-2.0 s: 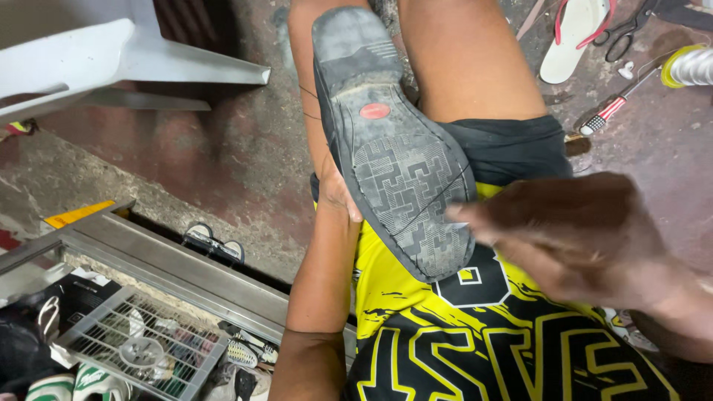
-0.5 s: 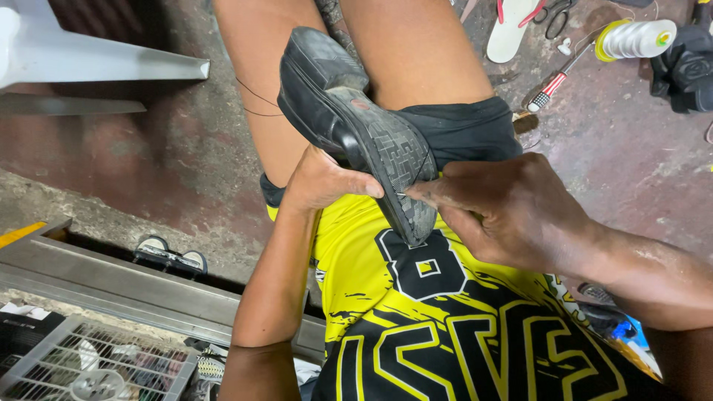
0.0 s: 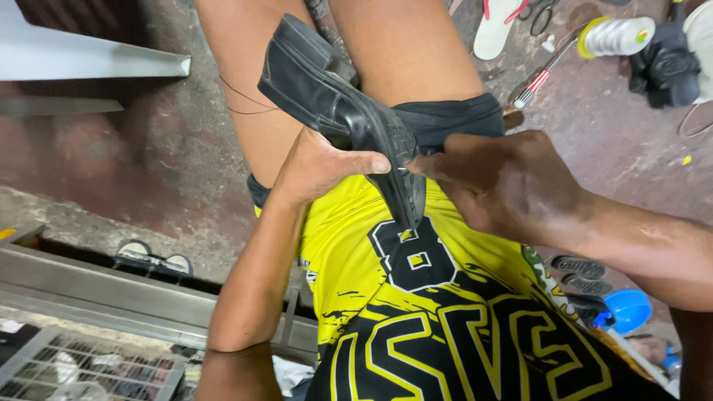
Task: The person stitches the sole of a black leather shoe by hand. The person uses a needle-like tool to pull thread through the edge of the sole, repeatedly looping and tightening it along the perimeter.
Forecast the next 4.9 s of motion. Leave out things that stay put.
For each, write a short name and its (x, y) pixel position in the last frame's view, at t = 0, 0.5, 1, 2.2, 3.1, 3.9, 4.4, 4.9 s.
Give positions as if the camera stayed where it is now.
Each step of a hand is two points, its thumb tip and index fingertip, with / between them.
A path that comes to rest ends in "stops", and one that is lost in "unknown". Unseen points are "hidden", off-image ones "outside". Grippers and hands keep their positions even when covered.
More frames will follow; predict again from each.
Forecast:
black leather shoe: (348, 117) (359, 119) (364, 107) (373, 100) (380, 112) (384, 113) (396, 102) (387, 116)
stitching awl: (405, 169) (428, 168) (441, 155) (457, 152) (500, 140) (520, 144) (477, 137) hidden
black thread: (243, 102) (243, 102) (243, 102) (243, 102) (243, 102) (296, 114) (255, 104) (255, 108)
left hand: (382, 168)/(369, 111) (408, 182)/(394, 142) (415, 167)/(402, 138) (402, 151)/(398, 134) (318, 154)/(307, 120) (254, 103)/(264, 115) (370, 114)/(362, 124) (390, 143)/(397, 122)
right hand: (444, 181)/(418, 169) (467, 181)/(437, 162) (478, 176)/(443, 149) (466, 152)/(461, 143) (478, 147)/(466, 142) (505, 146)/(474, 140) (515, 149)/(479, 133) (503, 170)/(471, 138)

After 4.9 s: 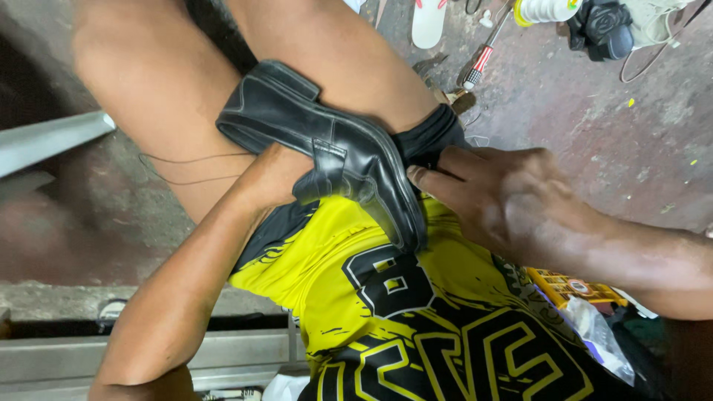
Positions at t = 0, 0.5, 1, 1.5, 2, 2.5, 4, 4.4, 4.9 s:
black leather shoe: (332, 147) (327, 146) (328, 152) (328, 154) (332, 152) (335, 137) (344, 131) (340, 161) (338, 160)
stitching awl: hidden hidden hidden hidden hidden hidden (477, 171) (429, 213) (426, 213)
black thread: (184, 172) (188, 174) (183, 175) (185, 168) (182, 160) (221, 183) (246, 181) (233, 166) (221, 162)
left hand: (342, 176)/(344, 151) (343, 183)/(347, 157) (336, 187)/(343, 162) (337, 181)/(342, 162) (305, 147)/(304, 147) (473, 194)/(477, 156) (454, 185)/(460, 170) (338, 248)/(339, 212) (385, 278)/(379, 251)
right hand: (459, 201)/(420, 173) (450, 201)/(415, 173) (444, 195)/(416, 178) (428, 196)/(464, 181) (466, 170)/(513, 165) (464, 181)/(500, 172) (453, 207)/(456, 189) (402, 237)/(393, 198) (415, 223)/(419, 211)

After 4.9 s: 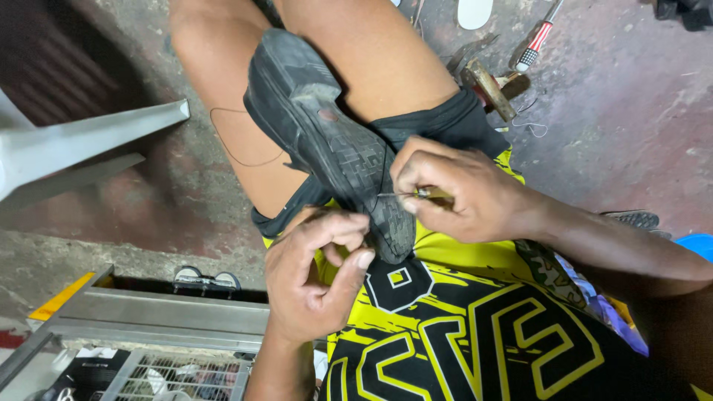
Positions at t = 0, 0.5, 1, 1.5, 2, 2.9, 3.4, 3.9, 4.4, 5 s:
black leather shoe: (332, 145) (325, 149) (322, 157) (322, 135) (325, 138) (338, 147) (360, 146) (387, 135) (378, 137) (381, 138)
stitching awl: (421, 194) (386, 120) (455, 157) (428, 159) (439, 163) (461, 169) (469, 169) (490, 131) (486, 141) (490, 141)
black thread: (239, 150) (360, 204) (226, 168) (233, 155) (436, 110) (421, 102) (231, 147) (219, 160) (224, 146) (233, 139)
left hand: (368, 250)/(357, 223) (323, 241)/(314, 210) (369, 238)/(377, 167) (393, 239)/(374, 116) (412, 228)/(408, 93) (278, 160)/(286, 151) (288, 173)/(290, 182) (298, 167)/(296, 148) (262, 167)/(277, 176) (317, 156)/(313, 152)
right hand: (410, 204)/(413, 191) (392, 142)/(368, 118) (425, 190)/(431, 191) (416, 156)/(435, 148) (546, 115)/(522, 99) (433, 211)/(421, 136) (444, 208)/(436, 132) (478, 168)/(452, 103) (470, 181)/(448, 117) (469, 189)/(448, 123)

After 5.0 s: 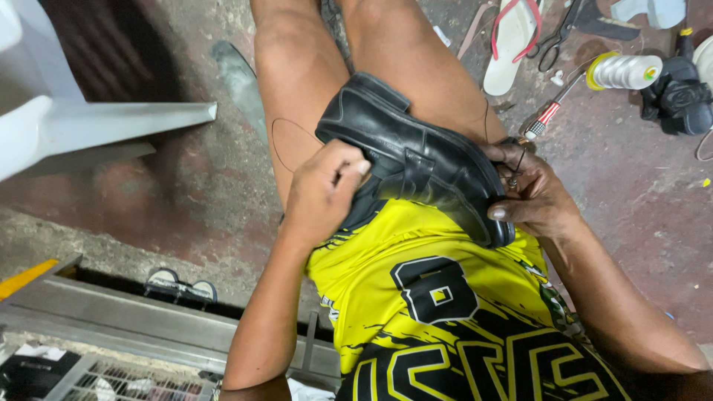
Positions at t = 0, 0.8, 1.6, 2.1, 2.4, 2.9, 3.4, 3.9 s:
black leather shoe: (421, 158) (402, 163) (381, 169) (380, 181) (374, 175) (378, 174) (384, 175) (371, 181)
stitching awl: (514, 178) (496, 177) (482, 194) (472, 205) (466, 211) (471, 199) (475, 201) (506, 218)
black thread: (284, 134) (261, 140) (267, 153) (458, 126) (464, 121) (267, 159) (275, 152) (442, 128)
left hand: (359, 164)/(355, 160) (290, 165)/(287, 158) (310, 193)/(294, 198) (334, 203)/(333, 199) (298, 187)/(275, 205) (234, 165)/(220, 156) (358, 195)/(356, 186) (349, 198)/(360, 187)
right hand: (490, 217)/(476, 157) (479, 213)/(462, 153) (462, 225)/(444, 165) (430, 233)/(425, 187) (426, 235)/(422, 188) (438, 223)/(434, 176) (440, 225)/(437, 177) (476, 258)/(461, 165)

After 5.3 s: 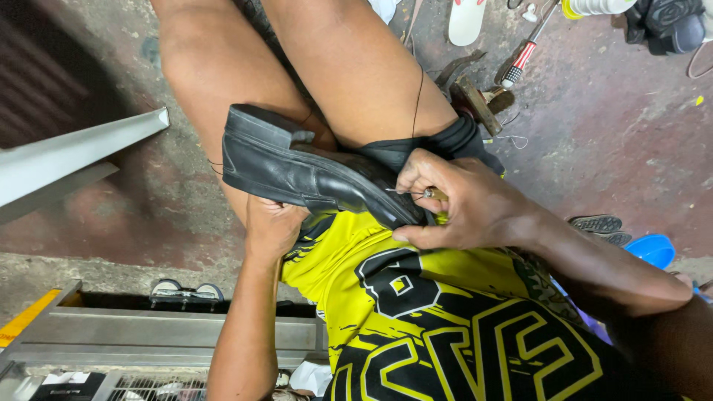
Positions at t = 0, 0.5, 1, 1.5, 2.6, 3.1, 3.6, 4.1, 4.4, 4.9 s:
black leather shoe: (325, 176) (328, 182) (328, 179) (329, 183) (310, 193) (305, 186) (311, 180) (314, 174) stops
stitching awl: (428, 194) (416, 134) (395, 125) (422, 181) (342, 271) (348, 255) (365, 237) (387, 209) (384, 206) hidden
black thread: (417, 106) (366, 101) (356, 93) (350, 103) (191, 225) stops
left hand: (321, 193)/(317, 182) (321, 197)/(323, 186) (322, 194)/(324, 190) (378, 232)/(361, 189) (316, 275)/(300, 159) (330, 257)/(307, 162) (351, 231)/(333, 183) (360, 232)/(347, 193) (373, 223)/(353, 195) (369, 226)/(357, 197)
right hand: (410, 245)/(412, 193) (394, 154)/(408, 171) (365, 136)/(381, 155) (416, 147)/(403, 174) (385, 273)/(347, 271) (392, 257)/(358, 250) (400, 255)/(377, 237) (422, 214)/(402, 204) (421, 219)/(397, 205) (415, 208)/(410, 205)

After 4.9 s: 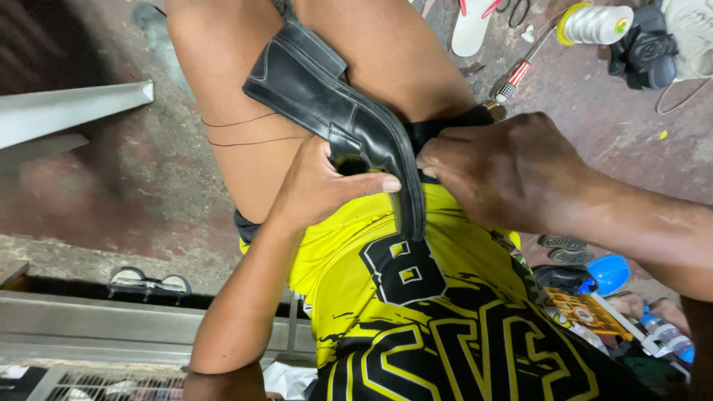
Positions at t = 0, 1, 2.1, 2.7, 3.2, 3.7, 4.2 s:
black leather shoe: (343, 120) (343, 122) (362, 126) (371, 120) (366, 120) (364, 123) (359, 120)
stitching awl: hidden hidden (444, 159) (491, 141) (455, 160) hidden hidden
black thread: (236, 133) (236, 133) (236, 133) (283, 145) (225, 121) (238, 114) (238, 115)
left hand: (395, 186)/(384, 156) (391, 174)/(381, 150) (177, 142)/(163, 138) (260, 112)/(270, 125) (346, 131)/(356, 133) (353, 143)/(373, 124) (368, 147)/(376, 131)
right hand: (443, 172)/(438, 168) (450, 170)/(436, 161) (459, 159)/(439, 146) (470, 152)/(456, 137) (478, 161)/(448, 148) (481, 163)/(454, 149) (467, 163)/(451, 151)

